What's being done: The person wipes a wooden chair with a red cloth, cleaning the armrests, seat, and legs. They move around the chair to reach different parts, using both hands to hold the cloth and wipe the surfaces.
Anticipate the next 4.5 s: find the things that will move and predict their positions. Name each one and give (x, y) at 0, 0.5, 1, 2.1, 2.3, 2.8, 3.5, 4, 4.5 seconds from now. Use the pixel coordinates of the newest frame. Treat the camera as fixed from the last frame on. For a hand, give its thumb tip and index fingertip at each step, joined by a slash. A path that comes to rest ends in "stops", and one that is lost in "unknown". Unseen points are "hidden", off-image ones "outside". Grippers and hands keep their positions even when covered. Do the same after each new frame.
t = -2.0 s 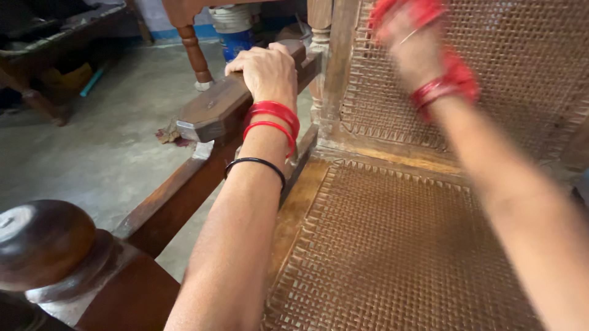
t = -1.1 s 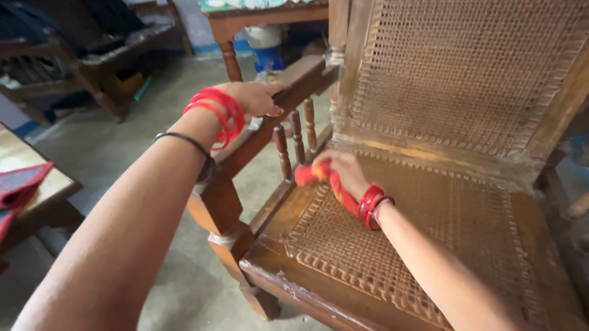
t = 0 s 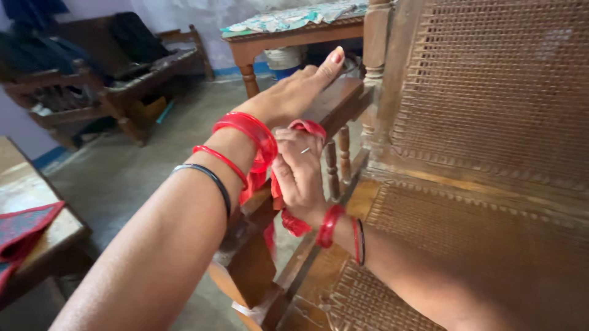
red and yellow cloth: (279, 179) (291, 153) (374, 128) (362, 113) (326, 161) (366, 112) (295, 199) (283, 215) (273, 223)
left hand: (338, 52)/(320, 76) (339, 85)/(305, 96) (368, 127)/(383, 101) (329, 103)/(332, 77) (329, 112)/(322, 119) (329, 111)/(328, 114) (353, 105)/(363, 93) (296, 166)/(286, 164) (285, 141)/(283, 149)
right hand: (285, 151)/(278, 137) (308, 161)/(304, 158) (406, 92)/(413, 86) (357, 112)/(374, 88) (320, 166)/(337, 142) (357, 112)/(361, 101) (291, 208)/(285, 198) (289, 209)/(279, 184) (259, 239)/(271, 195)

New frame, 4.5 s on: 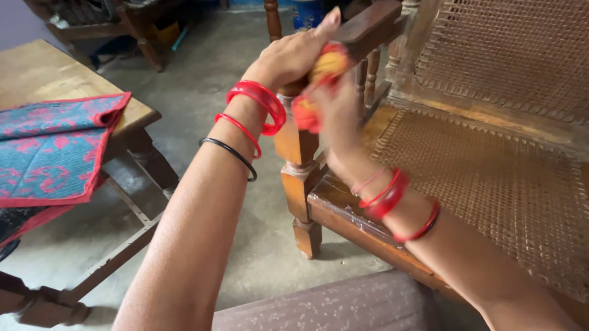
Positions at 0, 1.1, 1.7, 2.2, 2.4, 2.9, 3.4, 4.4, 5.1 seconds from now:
red and yellow cloth: (322, 78) (315, 67) (308, 72) (311, 56) (304, 89) (337, 127) (430, 136) (407, 162) (402, 171)
left hand: (334, 22)/(322, 43) (306, 20)/outside (292, 30)/(291, 20) (287, 30)/(282, 18) (289, 30)/(286, 19) (351, 71)/(331, 38) (397, 145)/(378, 128) (408, 142)/(415, 127) (404, 139)/(406, 137)
right hand: (314, 85)/(321, 60) (277, 97)/(283, 61) (277, 89)/(293, 45) (289, 98)/(278, 56) (287, 105)/(302, 65) (318, 137)/(326, 108) (431, 138)/(429, 137) (397, 194)/(397, 165) (389, 198)/(386, 181)

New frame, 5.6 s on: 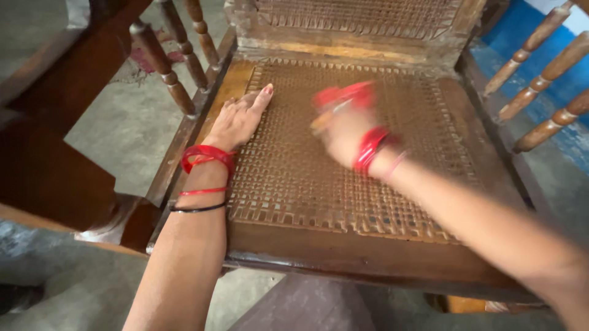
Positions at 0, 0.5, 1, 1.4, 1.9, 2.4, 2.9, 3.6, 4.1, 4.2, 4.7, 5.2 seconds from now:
red and yellow cloth: (342, 99) (405, 73) (240, 165) (407, 89) (340, 111) (252, 178) (401, 77) (397, 69) (372, 61) (437, 56) (248, 94) (354, 49)
left hand: (267, 101)/(268, 88) (263, 89)/(261, 88) (263, 85)/(256, 93) (256, 78)/(240, 95) (256, 83)/(244, 96) (258, 80)/(243, 96) (261, 78)/(246, 94) (258, 74)/(248, 91) (247, 72)/(259, 94) (249, 70)/(260, 94) (236, 61)/(234, 58) (244, 76)/(242, 72)
right hand: (339, 134)/(324, 131) (384, 75)/(385, 78) (257, 182)/(252, 171) (391, 97)/(400, 97) (340, 136)/(332, 126) (276, 194)/(274, 183) (381, 93)/(383, 91) (378, 80)/(380, 80) (367, 79)/(364, 67) (412, 62)/(420, 57) (245, 116)/(242, 103) (352, 54)/(361, 51)

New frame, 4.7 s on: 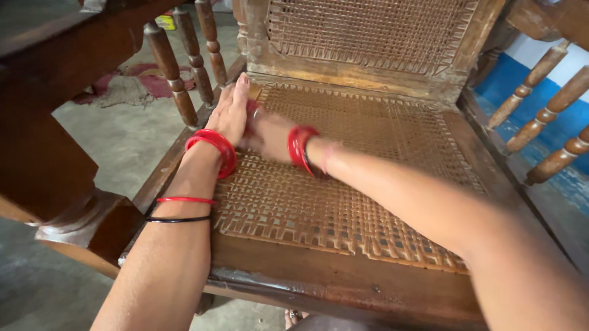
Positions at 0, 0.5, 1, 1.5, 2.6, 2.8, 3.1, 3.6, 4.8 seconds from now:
red and yellow cloth: (251, 115) (356, 82) (280, 124) (428, 108) (243, 185) (405, 116) (333, 132) (332, 123) (376, 147)
left hand: (243, 80)/(240, 79) (249, 96)/(247, 94) (255, 92)/(253, 94) (254, 89)/(249, 100) (254, 88)/(245, 108) (255, 91)/(249, 114) (266, 116)/(260, 112) (267, 140)/(251, 120) (282, 134)/(272, 113)
right hand: (247, 137)/(245, 123) (354, 87)/(363, 84) (286, 149)/(285, 142) (404, 111)/(416, 111) (276, 204)/(271, 195) (388, 125)/(397, 129) (333, 159)/(329, 156) (319, 142)/(327, 134) (372, 168)/(374, 138)

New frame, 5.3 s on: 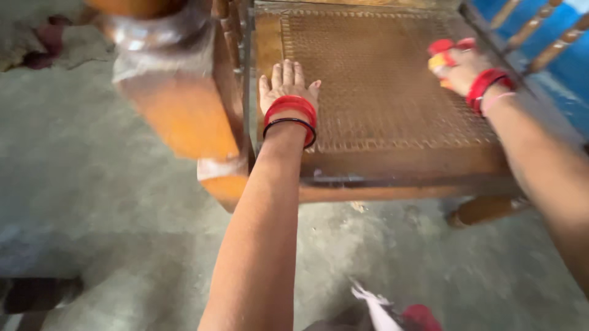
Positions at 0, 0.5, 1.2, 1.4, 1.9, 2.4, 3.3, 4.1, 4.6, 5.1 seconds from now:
red and yellow cloth: (444, 55) (330, 125) (440, 139) (543, 143) (311, 166) (546, 159) (495, 173) (450, 173) (296, 183) (479, 172)
left hand: (315, 82)/(294, 60) (314, 102)/(295, 78) (311, 125)/(293, 111) (306, 129)/(292, 118) (320, 108)/(309, 79) (317, 166)/(292, 131) (294, 146)/(299, 120) (299, 155)/(311, 138) (296, 152)/(311, 135) (293, 156)/(310, 136)
right hand: (433, 70)/(432, 58) (333, 149)/(333, 133) (434, 164)/(443, 149) (518, 159)/(537, 142) (264, 179)/(272, 154) (507, 175)/(538, 151) (505, 190)/(476, 178) (466, 189)/(440, 181) (327, 194)/(298, 193) (495, 190)/(468, 181)

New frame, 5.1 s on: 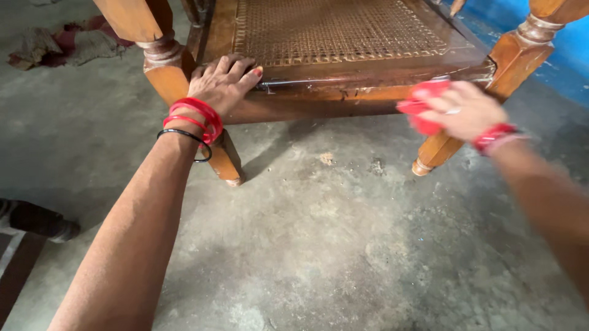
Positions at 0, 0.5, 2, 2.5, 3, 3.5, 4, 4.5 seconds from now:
red and yellow cloth: (425, 104) (250, 125) (327, 73) (125, 47) (147, 53) (144, 55) (162, 78) (204, 86)
left hand: (246, 88)/(260, 72) (248, 85)/(261, 68) (159, 86)/(156, 100) (141, 57)/(112, 52) (196, 58)/(124, 56) (173, 43)/(155, 30) (204, 78)/(147, 68) (198, 126)/(196, 82)
right hand: (441, 119)/(417, 114) (271, 133)/(251, 130) (322, 99)/(329, 71) (200, 17)/(157, 39) (219, 84)/(224, 62) (215, 94)/(217, 64) (220, 100)/(219, 70) (234, 94)/(224, 72)

